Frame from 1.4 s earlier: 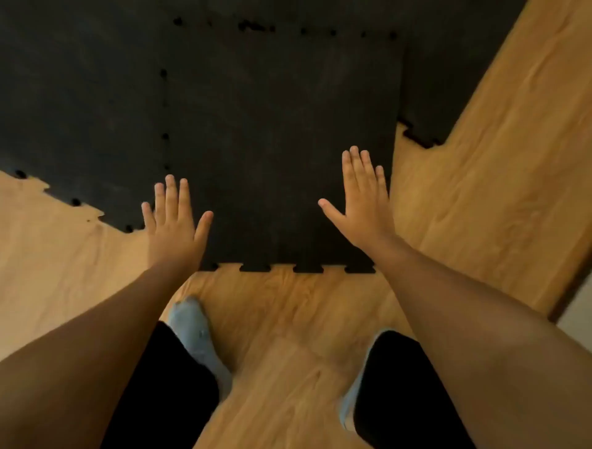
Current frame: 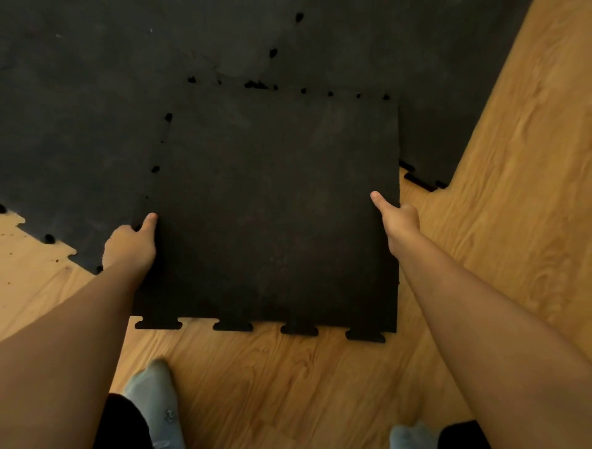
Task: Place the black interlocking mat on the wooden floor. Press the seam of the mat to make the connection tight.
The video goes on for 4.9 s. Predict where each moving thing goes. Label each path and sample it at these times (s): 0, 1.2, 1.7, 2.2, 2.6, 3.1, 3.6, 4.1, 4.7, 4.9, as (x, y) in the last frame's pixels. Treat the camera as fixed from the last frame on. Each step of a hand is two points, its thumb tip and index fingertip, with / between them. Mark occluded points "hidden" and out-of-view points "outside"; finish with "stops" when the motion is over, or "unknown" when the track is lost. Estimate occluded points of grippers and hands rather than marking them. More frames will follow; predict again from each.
black interlocking mat tile: (276, 201) (293, 242) (287, 242) (293, 240) (296, 238) (296, 236) (290, 221) (293, 224) stops
left hand: (150, 213)/(137, 235) (170, 214)/(163, 234) (166, 212)/(154, 227) (158, 278)/(120, 274) (182, 287)/(149, 279) (172, 273)/(136, 265) (177, 218)/(146, 201) (177, 217)/(148, 201) (183, 214)/(158, 196) (183, 211)/(157, 184)
right hand: (373, 191)/(390, 204) (394, 282)/(416, 296) (369, 290)/(409, 294) (245, 249)/(257, 203) (201, 240)/(198, 198) (187, 234)/(186, 191) (182, 190)/(191, 159) (181, 190)/(193, 161) (196, 158)/(209, 138) (202, 154)/(201, 126)

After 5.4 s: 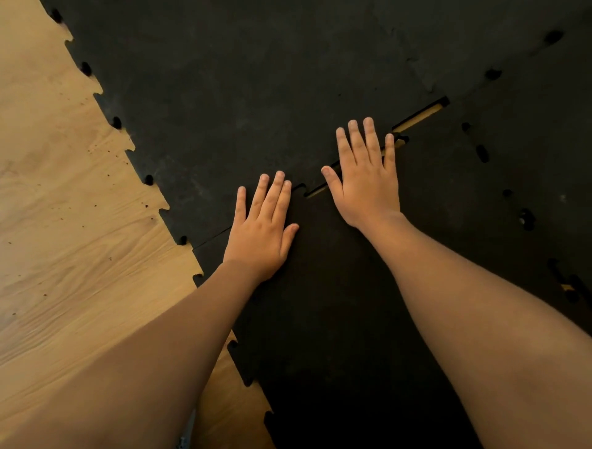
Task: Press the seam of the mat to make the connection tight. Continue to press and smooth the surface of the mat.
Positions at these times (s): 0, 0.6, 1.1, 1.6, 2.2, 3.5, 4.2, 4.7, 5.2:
black interlocking mat tile: (407, 289) (410, 305) (385, 325) (380, 312) (387, 320) (376, 306) (399, 290) stops
left hand: (296, 221)/(285, 179) (293, 248)/(274, 205) (336, 284)/(331, 238) (335, 279)/(332, 236) (386, 271)/(379, 222) (382, 289)/(382, 238) (287, 233)/(268, 192) (277, 213)/(252, 177) (283, 200)/(253, 169)
right hand: (327, 166)/(344, 129) (335, 189)/(352, 140) (472, 377)/(522, 367) (478, 394)/(538, 391) (492, 401)/(546, 390) (566, 399)/(558, 396) (440, 277)/(480, 255) (334, 160)/(355, 126) (332, 162)/(352, 123)

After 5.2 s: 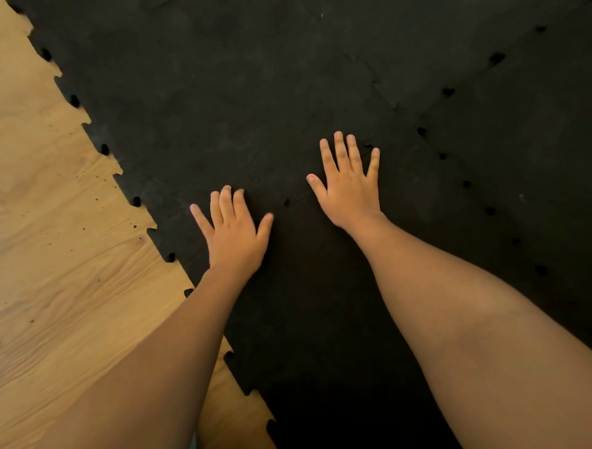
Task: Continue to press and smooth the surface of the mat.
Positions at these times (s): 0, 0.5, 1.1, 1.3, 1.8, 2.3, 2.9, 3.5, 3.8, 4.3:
left hand: (267, 213)/(237, 186) (324, 201)/(304, 165) (322, 201)/(303, 166) (353, 187)/(340, 148) (428, 161)/(422, 130) (459, 145)/(442, 108) (490, 203)/(489, 164) (515, 251)/(526, 209) (524, 276)/(533, 236) (523, 276)/(535, 237)
right hand: (310, 176)/(327, 139) (359, 150)/(382, 118) (359, 151)/(383, 120) (366, 155)/(389, 117) (418, 169)/(438, 132) (470, 191)/(495, 163) (506, 225)/(545, 194) (546, 255)/(591, 238) (554, 263)/(591, 251) (571, 279)/outside

